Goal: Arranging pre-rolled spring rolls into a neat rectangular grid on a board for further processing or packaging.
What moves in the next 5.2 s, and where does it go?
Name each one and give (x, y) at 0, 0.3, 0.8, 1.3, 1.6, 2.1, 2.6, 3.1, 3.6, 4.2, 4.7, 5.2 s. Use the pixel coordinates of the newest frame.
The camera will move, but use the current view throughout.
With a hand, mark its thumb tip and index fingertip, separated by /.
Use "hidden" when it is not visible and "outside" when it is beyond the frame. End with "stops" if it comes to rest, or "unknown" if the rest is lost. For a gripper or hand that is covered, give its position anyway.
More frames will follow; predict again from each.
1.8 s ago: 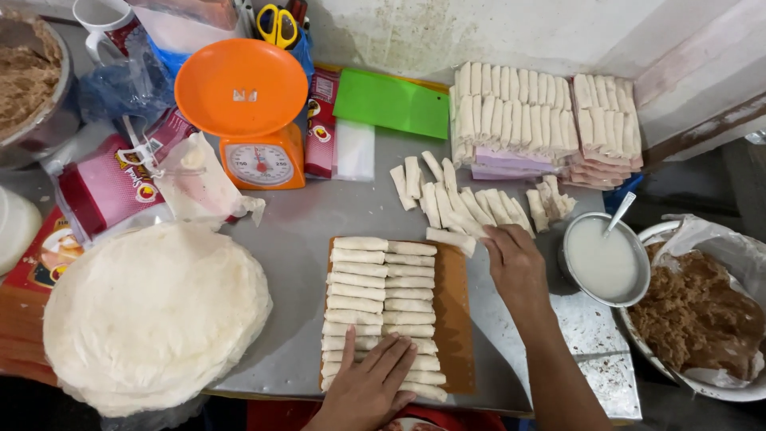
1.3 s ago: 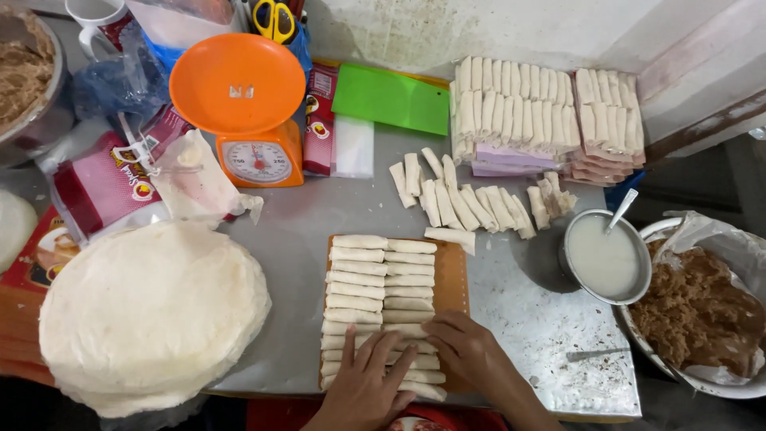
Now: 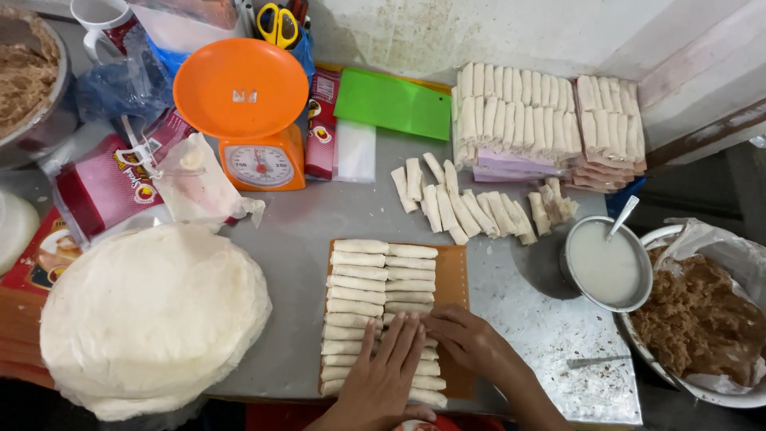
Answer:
pale spring roll: (450, 177) (450, 177) (417, 269) (405, 298) hidden hidden hidden hidden hidden hidden hidden hidden
pale spring roll: (445, 208) (445, 208) (445, 208) (445, 208) (441, 199) (468, 284) (464, 281) (409, 285) (410, 297) (410, 300) hidden hidden
pale spring roll: hidden hidden hidden hidden hidden (442, 209) (442, 209) (442, 209) (442, 209) (433, 238) (407, 284) (410, 287)
left hand: (442, 419)/(424, 329) (440, 411)/(422, 326) (437, 411)/(420, 326) (443, 419)/(418, 313) (445, 412)/(420, 314) (442, 410)/(418, 312) (452, 412)/(423, 310) (453, 407)/(421, 312) (454, 405)/(421, 304) (452, 402)/(421, 303) (461, 395)/(425, 296) (458, 392)/(427, 295)
right hand: (437, 331)/(420, 321) (450, 242)/(450, 240) (454, 273)/(446, 260) (432, 306)/(419, 290) (421, 232)/(440, 219) (484, 292)/(480, 289) (478, 301)/(476, 281) (433, 301)/(429, 286) (434, 292)/(421, 278) (453, 256)/(445, 243) (429, 293)/(419, 288) (451, 235)/(459, 230)

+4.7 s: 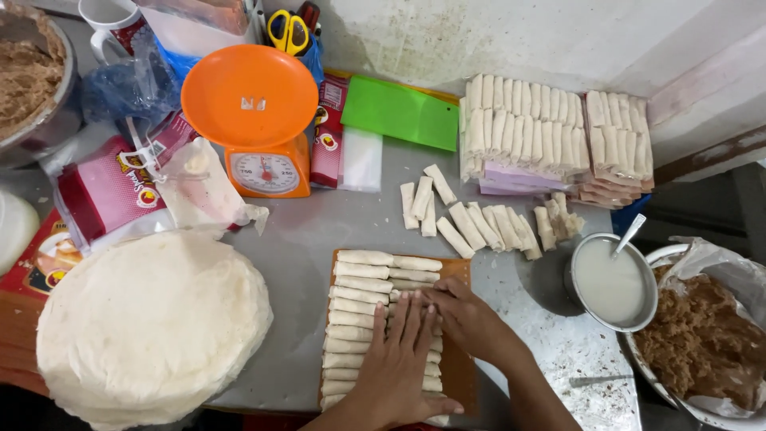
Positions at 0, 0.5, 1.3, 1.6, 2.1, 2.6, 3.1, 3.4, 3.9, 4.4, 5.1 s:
pale spring roll: (455, 237) (450, 232) (413, 275) (416, 275) (416, 275) (416, 275) hidden hidden hidden hidden hidden
pale spring roll: (483, 226) (483, 226) (483, 226) (483, 226) (483, 226) (480, 219) (418, 274) (413, 276) (419, 277) (419, 277) hidden
pale spring roll: hidden hidden hidden hidden hidden hidden (482, 226) (482, 226) (482, 226) (488, 225) (414, 264)
left hand: (466, 411)/(433, 309) (463, 407)/(435, 308) (472, 390)/(430, 295) (469, 384)/(432, 296) (470, 380)/(433, 295) (470, 381)/(434, 294) (466, 379)/(433, 298) (468, 380)/(433, 299) (468, 358)/(429, 281) (467, 353)/(430, 281) (467, 351)/(431, 283)
right hand: (435, 305)/(426, 299) (458, 245)/(466, 241) (431, 289)/(418, 283) (464, 248)/(468, 230) (466, 240)/(477, 222) (489, 240)/(488, 215) (445, 284)/(430, 266) (438, 285)/(422, 267) (467, 261)/(460, 247) (501, 240)/(497, 224) (443, 274)/(421, 256)

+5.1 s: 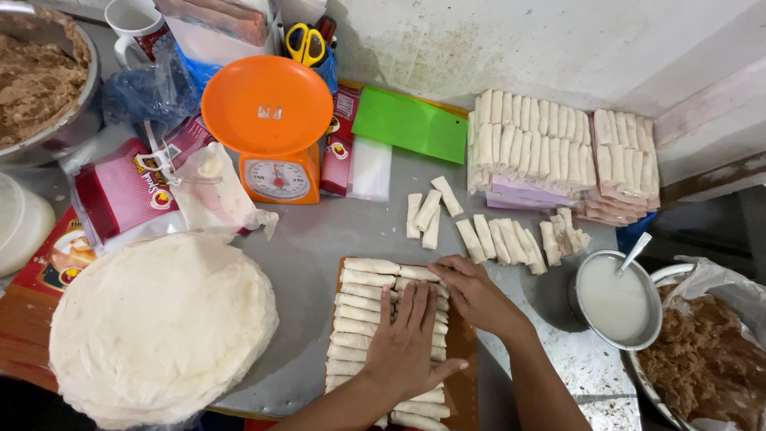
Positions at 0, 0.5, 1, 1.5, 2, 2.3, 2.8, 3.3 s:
orange board with rows of spring rolls: (402, 340) (402, 340) (402, 340) (400, 343) (403, 338) (408, 338) (387, 347) (385, 347)
left hand: (468, 362)/(435, 293) (451, 420)/(439, 347) (451, 420)/(449, 371) outside/(447, 376) (379, 404)/(358, 321) (384, 366)/(330, 322) (329, 330)/(322, 278) (312, 335)/(314, 290)
right hand: (447, 284)/(426, 265) (411, 288)/(394, 265) (409, 289)/(392, 266) (415, 294)/(403, 266) (446, 308)/(452, 270) (447, 283)/(437, 246) (460, 323)/(470, 288) (460, 306)/(465, 274)

